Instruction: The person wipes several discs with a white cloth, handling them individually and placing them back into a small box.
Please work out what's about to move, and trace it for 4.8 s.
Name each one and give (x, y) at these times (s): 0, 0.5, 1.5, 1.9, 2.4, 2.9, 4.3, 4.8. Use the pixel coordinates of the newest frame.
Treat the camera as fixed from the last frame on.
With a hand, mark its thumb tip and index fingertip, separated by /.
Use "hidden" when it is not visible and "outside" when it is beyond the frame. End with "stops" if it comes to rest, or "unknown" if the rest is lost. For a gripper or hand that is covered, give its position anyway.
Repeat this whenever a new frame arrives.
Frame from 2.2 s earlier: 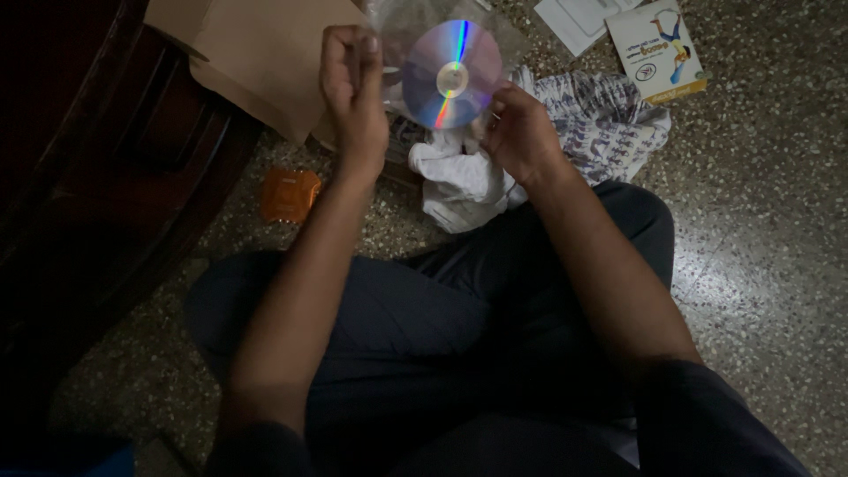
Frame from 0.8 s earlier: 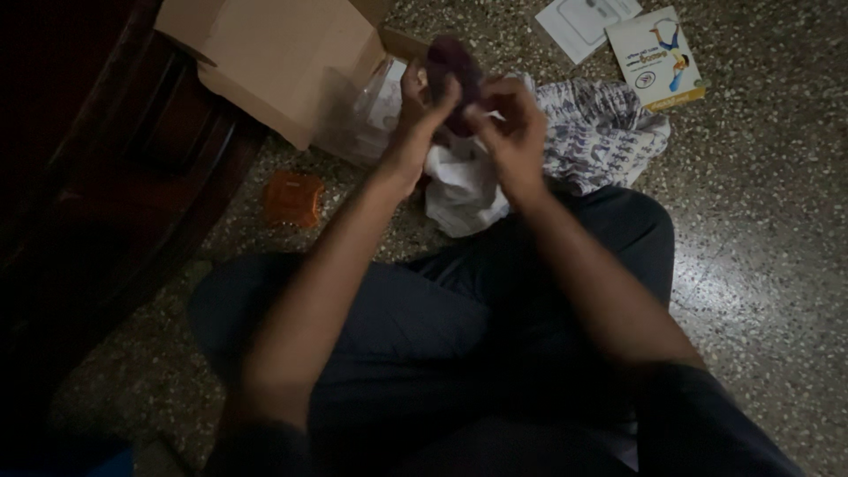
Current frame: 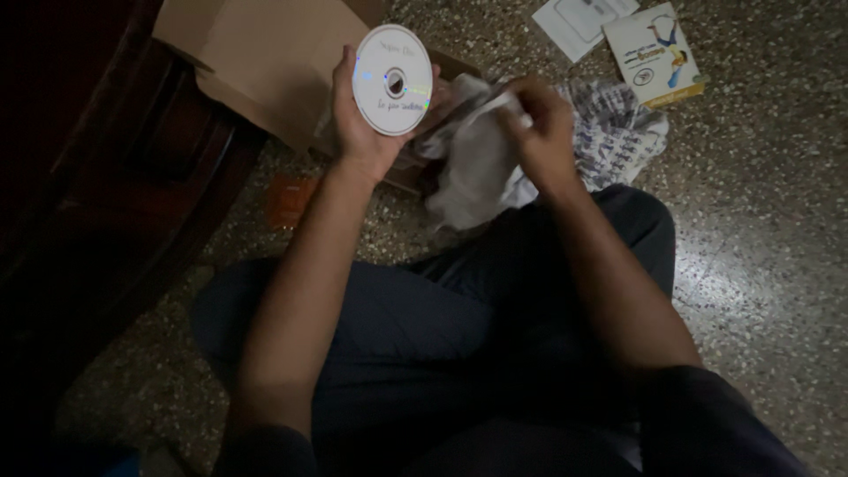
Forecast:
disc with white handwritten label: (394, 81) (433, 93) (454, 106) (451, 105) (459, 130) (451, 122) (439, 124) (440, 124)
white cloth: (474, 156) (506, 136) (478, 185) (490, 180) (491, 188) (495, 182) (473, 196) (471, 195)
left hand: (342, 54)/(414, 49) (398, 78)/(446, 76) (421, 86)/(456, 68) (413, 98)/(415, 89) (435, 103)/(476, 106) (404, 101)/(436, 94) (396, 93)/(444, 73) (417, 102)/(443, 76)
right hand: (487, 128)/(485, 114) (436, 148)/(439, 126) (486, 120)/(492, 107) (524, 92)/(526, 87) (451, 140)/(466, 123) (438, 165)/(433, 146) (468, 120)/(470, 97) (466, 128)/(475, 106)

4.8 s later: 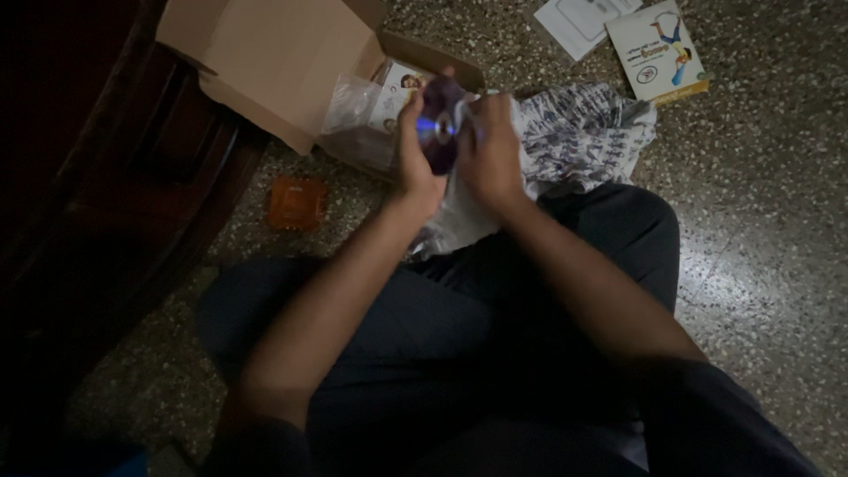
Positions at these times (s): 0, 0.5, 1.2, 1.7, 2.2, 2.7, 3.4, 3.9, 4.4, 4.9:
disc with white handwritten label: (440, 125) (455, 128) (504, 83) (497, 90) (462, 110) (461, 131) (461, 108) (475, 110) (470, 112) (464, 120)
clear plastic sleeve: (359, 114) (359, 114) (363, 115) (366, 115) (404, 93) (418, 83) (411, 88) (432, 86) (448, 89) (464, 96)
left hand: (417, 103)/(444, 77) (482, 140)/(441, 80) (410, 174)/(388, 136) (396, 169)/(386, 140) (402, 116)/(399, 110) (401, 101)/(399, 86) (415, 110)/(402, 87) (439, 111)/(437, 106) (445, 109)/(444, 98) (446, 117)/(436, 109)
right hand: (467, 129)/(475, 107) (479, 112)/(470, 120) (522, 79)/(523, 81) (515, 85)/(516, 85) (481, 105)/(477, 98) (479, 119)/(477, 111) (482, 103)/(477, 102) (491, 95)/(486, 92) (487, 96)/(484, 88) (484, 102)/(483, 94)

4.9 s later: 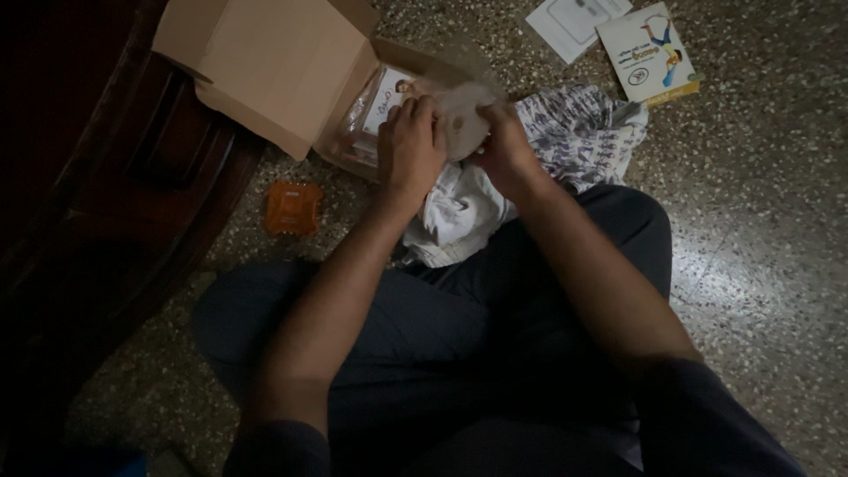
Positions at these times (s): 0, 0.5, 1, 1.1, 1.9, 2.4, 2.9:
disc with white handwritten label: (461, 122) (471, 125) (476, 111) (479, 112) (456, 99) (467, 108) (467, 108)
clear plastic sleeve: (461, 98) (471, 109) (476, 103) (478, 104) (461, 77) (467, 102) (467, 105)
left hand: (443, 119)/(434, 112) (447, 116)/(434, 114) (463, 111)/(444, 106) (486, 137)/(449, 94) (460, 126)/(441, 86) (447, 114)/(443, 98) (452, 114)/(449, 92)
right hand: (481, 104)/(479, 97) (495, 83)/(499, 103) (503, 70)/(509, 99) (505, 69)/(509, 95) (496, 78)/(510, 61) (490, 113)/(501, 90) (486, 116)/(488, 90)

